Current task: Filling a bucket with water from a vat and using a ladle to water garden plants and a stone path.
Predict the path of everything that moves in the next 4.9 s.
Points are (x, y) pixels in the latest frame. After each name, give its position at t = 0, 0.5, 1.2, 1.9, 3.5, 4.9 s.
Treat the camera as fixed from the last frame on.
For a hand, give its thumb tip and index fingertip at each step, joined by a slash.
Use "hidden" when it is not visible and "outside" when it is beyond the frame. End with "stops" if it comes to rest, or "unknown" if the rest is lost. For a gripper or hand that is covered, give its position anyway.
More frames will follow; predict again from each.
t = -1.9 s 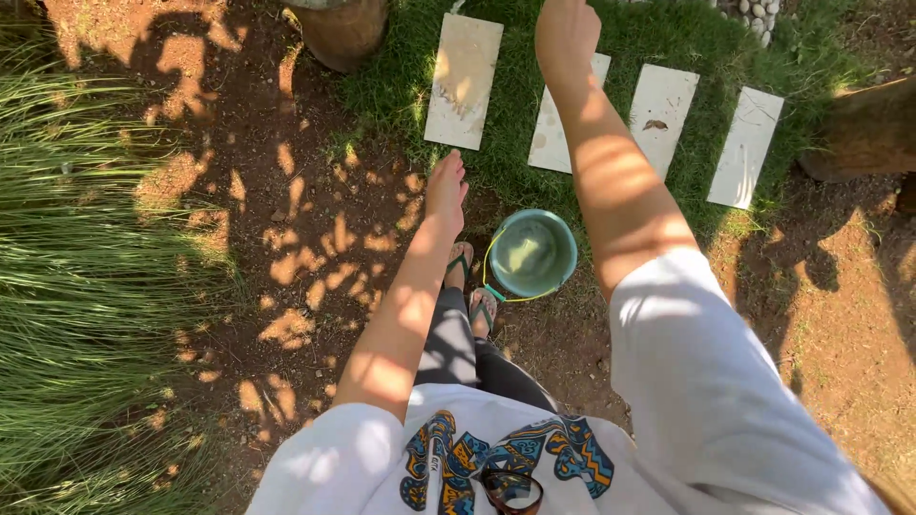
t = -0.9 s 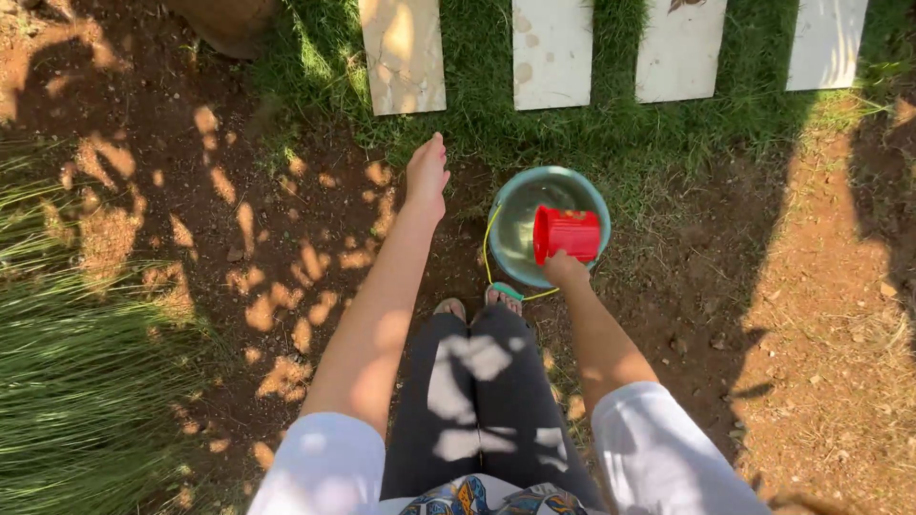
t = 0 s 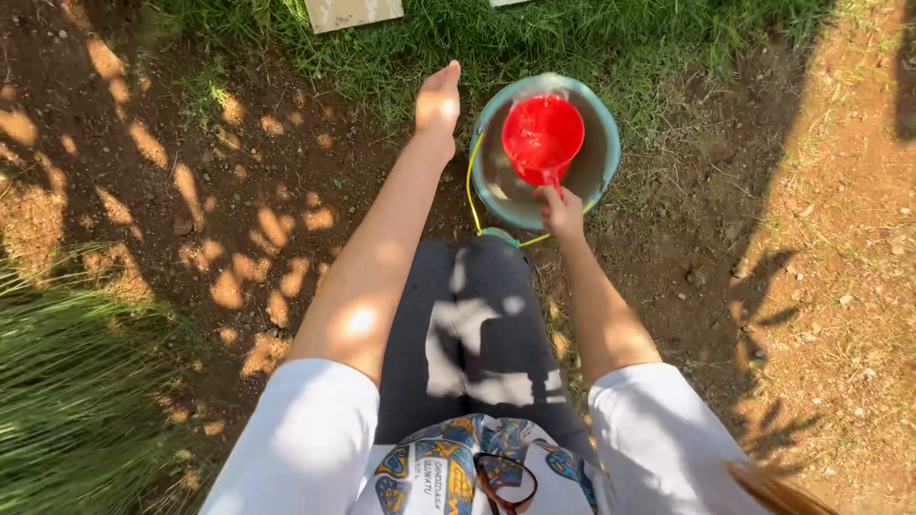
red plastic ladle: (542, 136) (607, 33) outside outside hidden (533, 115)
left hand: (454, 66)/(452, 70) (448, 54)/(466, 73) outside outside outside (448, 118)/(453, 132)
right hand: (543, 185)/(537, 193) (578, 172)/(557, 182) outside outside unknown

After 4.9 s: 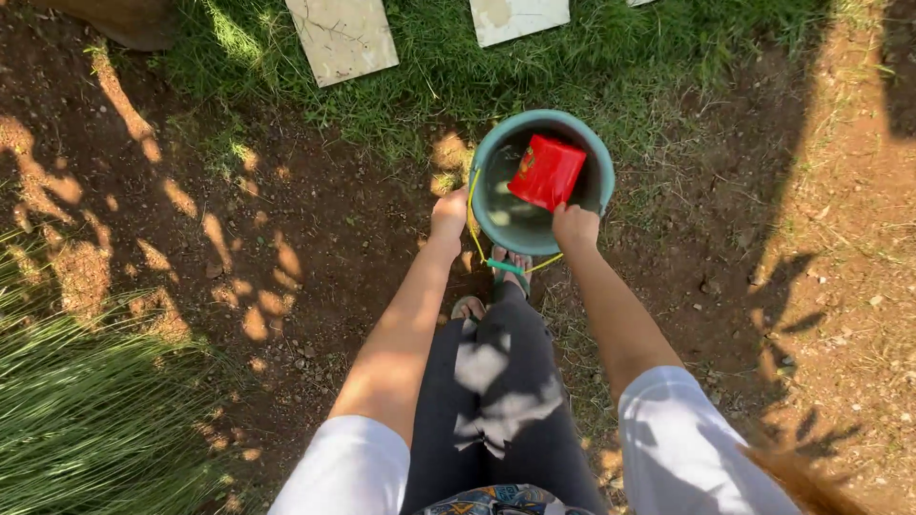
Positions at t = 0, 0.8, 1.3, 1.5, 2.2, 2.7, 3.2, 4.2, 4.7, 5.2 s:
red plastic ladle: (547, 172) (525, 192) (363, 135) (284, 64) hidden hidden (462, 37) (653, 98) (691, 110) outside
green bucket with yellow handle: (541, 183) (541, 183) (541, 183) (541, 183) (541, 183) (541, 183) (541, 183) (528, 172) (512, 185) (475, 283)
left hand: (467, 188)/(472, 197) (449, 213)/(463, 220) (346, 165)/(369, 174) (254, 105)/(288, 109) outside outside (387, 56)/(397, 67) (475, 192)/(458, 182) (437, 206)/(423, 189) (327, 292)/(303, 255)
right hand: (566, 219)/(567, 212) (536, 248)/(537, 244) (384, 219)/(394, 184) (307, 162)/(318, 121) outside outside (477, 93)/(492, 89) (588, 171)/(606, 155) (600, 204)/(623, 183) (699, 325)/(769, 268)

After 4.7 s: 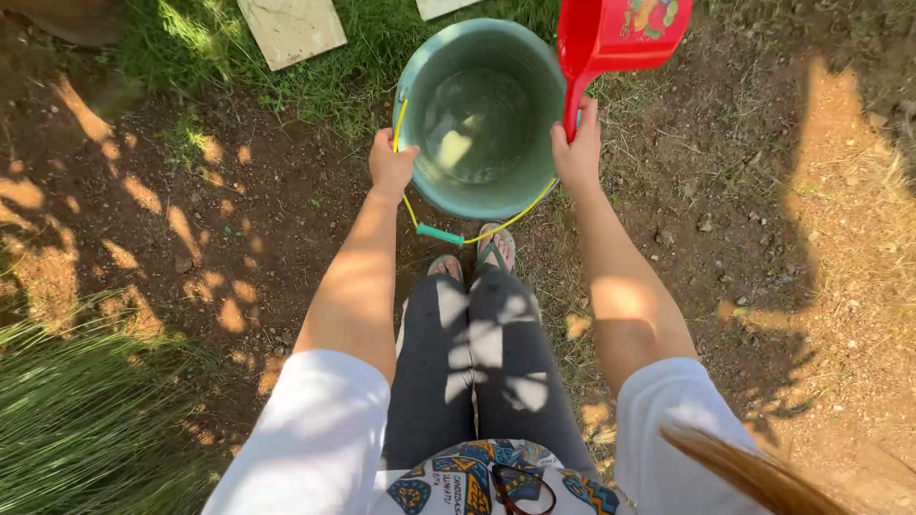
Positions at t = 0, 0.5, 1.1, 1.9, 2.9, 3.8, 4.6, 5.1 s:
red plastic ladle: (623, 29) outside hidden hidden outside outside outside outside
green bucket with yellow handle: (481, 120) (452, 131) (362, 177) hidden hidden hidden hidden outside
left hand: (416, 150)/(401, 136) (331, 167)/(308, 141) outside unknown
right hand: (557, 126)/(575, 103) (618, 120)/(658, 63) unknown

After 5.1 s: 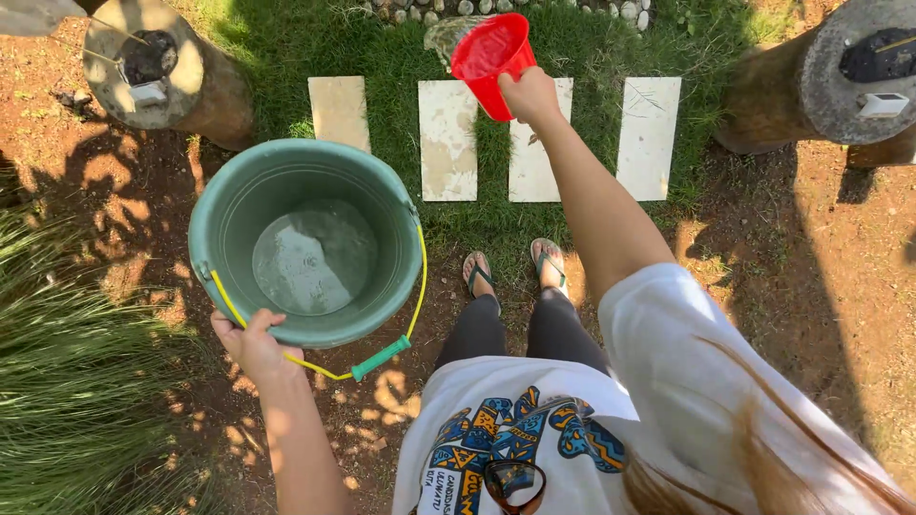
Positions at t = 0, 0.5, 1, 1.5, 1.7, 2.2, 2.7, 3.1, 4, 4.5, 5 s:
red plastic ladle: (492, 60) (617, 53) (640, 56) (594, 48) (626, 50) (722, 76) (686, 150) (704, 104) (589, 189) (576, 194) (591, 184)
green bucket with yellow handle: (306, 242) (359, 210) (490, 180) (533, 190) (528, 194) (523, 206) (519, 204) (532, 184) (556, 151) (568, 157) (484, 139)
left hand: (269, 314)/(236, 305) (319, 273)/(286, 259) (443, 229)/(416, 214) (489, 227)/(466, 213) (484, 228)/(463, 216) (478, 242)/(455, 228) (474, 240)/(451, 225) (485, 223)/(462, 208) (532, 221)/(544, 228) (548, 241)/(544, 265) (451, 204)/(445, 197)
right hand: (503, 76)/(516, 96) (627, 51)/(631, 75) (667, 40)/(671, 50) (612, 56)/(626, 51) (636, 53)/(656, 53) (689, 102)/(713, 96) (670, 200)/(672, 194) (674, 183)/(688, 161) (590, 247)/(587, 233) (581, 242)/(573, 236) (605, 224)/(598, 228)

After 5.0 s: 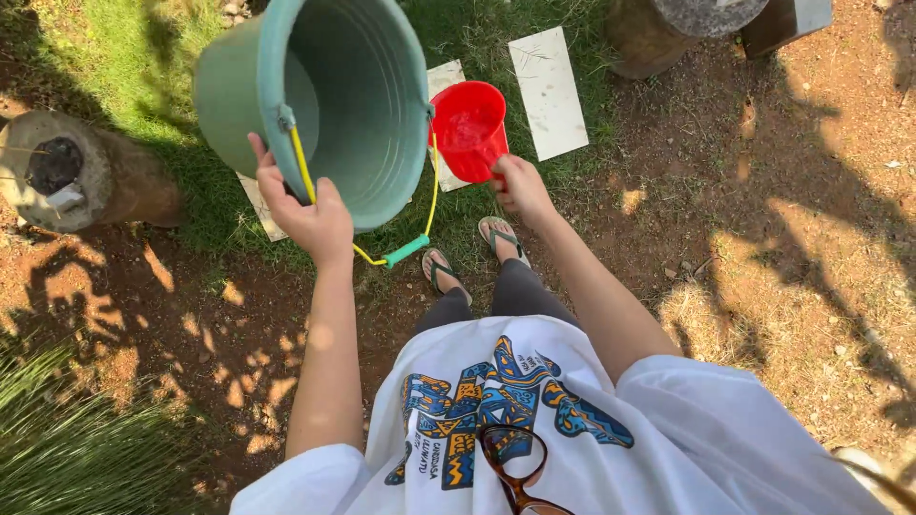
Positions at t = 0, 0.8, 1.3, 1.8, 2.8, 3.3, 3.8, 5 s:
red plastic ladle: (469, 129) outside hidden hidden (429, 149) (420, 165) (463, 202) (803, 332)
green bucket with yellow handle: (318, 109) (347, 144) (381, 117) (450, 71) (430, 137) (426, 149) (465, 182) (863, 336)
left hand: (316, 179)/(300, 172) (341, 207)/(318, 198) (366, 172)/(338, 157) (424, 121)/(397, 103) (414, 165)/(397, 173) (405, 190)/(390, 198) (429, 216)/(413, 222) (820, 287)/(800, 277)
right hand: (495, 161)/(493, 168) outside/(548, 18) unknown

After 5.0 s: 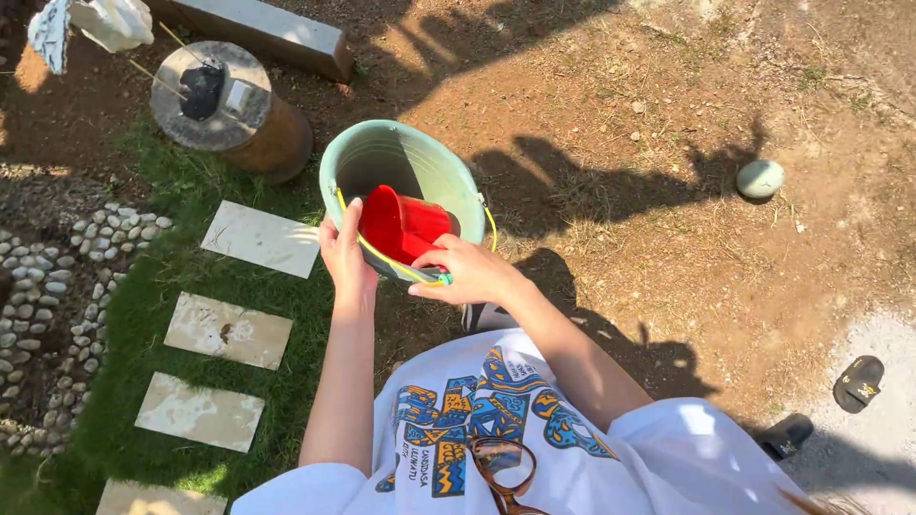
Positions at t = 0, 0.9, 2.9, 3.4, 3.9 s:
red plastic ladle: (402, 229) (498, 1) hidden outside outside
green bucket with yellow handle: (402, 200) (510, 27) hidden outside outside
left hand: (351, 205)/(345, 211) (438, 27)/(432, 37) unknown
right hand: (416, 299)/(415, 268) outside unknown

